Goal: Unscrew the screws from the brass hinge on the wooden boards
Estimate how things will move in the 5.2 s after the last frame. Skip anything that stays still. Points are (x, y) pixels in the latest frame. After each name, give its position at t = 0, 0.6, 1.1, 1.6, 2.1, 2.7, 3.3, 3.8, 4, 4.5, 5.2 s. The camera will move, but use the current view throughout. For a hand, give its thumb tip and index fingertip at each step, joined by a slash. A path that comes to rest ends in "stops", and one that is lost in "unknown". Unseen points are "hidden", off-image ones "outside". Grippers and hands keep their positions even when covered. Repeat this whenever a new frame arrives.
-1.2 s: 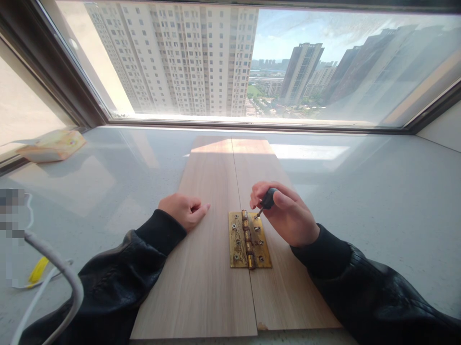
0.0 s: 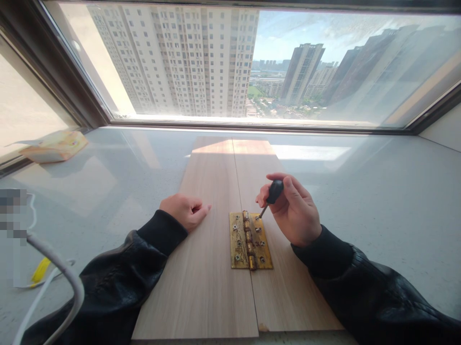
black-handled screwdriver: (271, 198) (269, 202) (275, 206) (273, 201) (272, 207) (276, 205) (278, 202) (272, 213) (275, 209) (283, 190) (281, 212)
metal screw: (257, 219) (257, 219) (257, 218) (256, 219) (257, 218) (257, 218) (259, 218) (259, 218) (259, 215) (261, 211) (261, 211)
right hand: (285, 179)/(270, 178) (280, 189)/(269, 185) (282, 190)/(280, 200) (288, 179)/(268, 189) (280, 187)/(274, 195) (283, 181)/(273, 199) (256, 205)/(274, 212) (261, 213)/(276, 225) (265, 210)/(272, 218) (264, 190)/(264, 195) (284, 195)/(280, 204)

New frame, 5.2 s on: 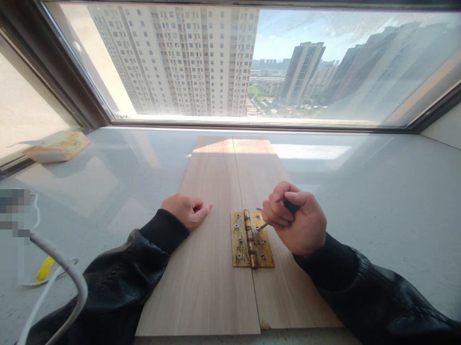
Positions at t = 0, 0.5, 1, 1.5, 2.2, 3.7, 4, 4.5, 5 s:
black-handled screwdriver: (282, 211) (282, 216) (284, 218) (287, 220) (278, 224) (279, 221) (284, 220) (271, 226) (274, 214)
right hand: (286, 194)/(282, 203) (289, 194)/(290, 211) (281, 208)/(295, 219) (280, 212)/(297, 225) (275, 222)/(300, 235) (281, 226)/(287, 236) (268, 211)/(284, 232) (285, 226)/(297, 241) (265, 205)/(283, 222)

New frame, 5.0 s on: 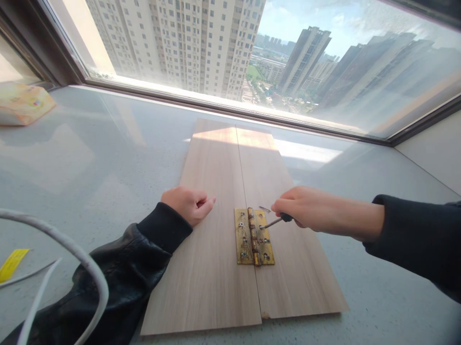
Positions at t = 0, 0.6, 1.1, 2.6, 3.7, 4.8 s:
black-handled screwdriver: (283, 218) (291, 227) (284, 223) (277, 228) stops
right hand: (275, 207)/(291, 226) (285, 222)/(313, 235) (280, 216)/(302, 235) (289, 227)/(301, 241) (290, 229)/(299, 242) (285, 224)/(302, 237)

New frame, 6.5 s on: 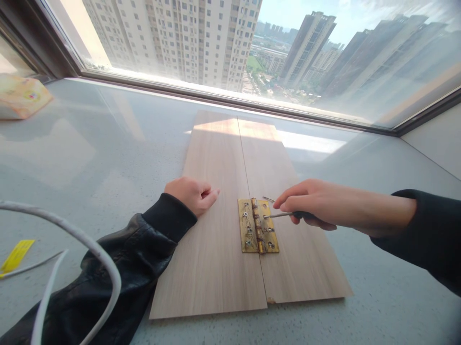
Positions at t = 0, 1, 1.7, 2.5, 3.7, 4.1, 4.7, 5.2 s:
black-handled screwdriver: (295, 214) (294, 214) (299, 210) (298, 208) (299, 209) (298, 215) (300, 205) (301, 208)
right hand: (282, 207)/(284, 218) (292, 211)/(316, 222) (289, 200)/(311, 219) (280, 197)/(303, 219) (285, 202)/(322, 218) (297, 219)/(315, 221) (285, 204)/(296, 210) (301, 210)/(291, 200)

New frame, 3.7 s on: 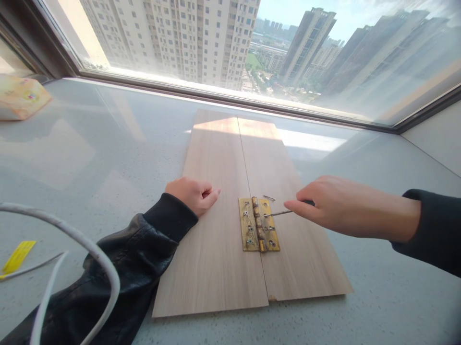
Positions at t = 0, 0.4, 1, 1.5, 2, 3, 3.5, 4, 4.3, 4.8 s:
black-handled screwdriver: (298, 208) (298, 213) (299, 203) (301, 207) (294, 203) (299, 207) (313, 201) (292, 205) (302, 193) (296, 189)
metal screw: (266, 216) (266, 215) (266, 216) (267, 216) (267, 216) (267, 215) (275, 202) (268, 197) (261, 190) (261, 190)
right hand: (285, 201)/(321, 217) (296, 217)/(314, 219) (285, 203)/(295, 209) (300, 208)/(290, 199) (292, 206)/(286, 197) (293, 212)/(290, 198) (308, 201)/(305, 201) (274, 204)/(274, 208) (285, 192)/(287, 198) (295, 191)/(296, 186)

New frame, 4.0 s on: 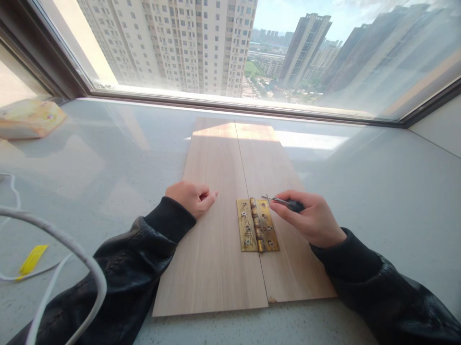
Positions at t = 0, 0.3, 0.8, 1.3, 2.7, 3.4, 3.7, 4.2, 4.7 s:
black-handled screwdriver: (290, 204) (300, 191) (294, 188) (299, 210) (290, 225) (285, 229) (282, 230) (281, 224) (275, 231)
metal screw: (266, 197) (259, 191) stops
right hand: (271, 204)/(272, 208) (283, 192)/(286, 197) (292, 190)/(293, 185) (302, 204)/(296, 201) (291, 221)/(307, 214) (286, 221)/(296, 222) (291, 208)/(289, 231) (296, 204)/(288, 210) (283, 214)/(294, 236)

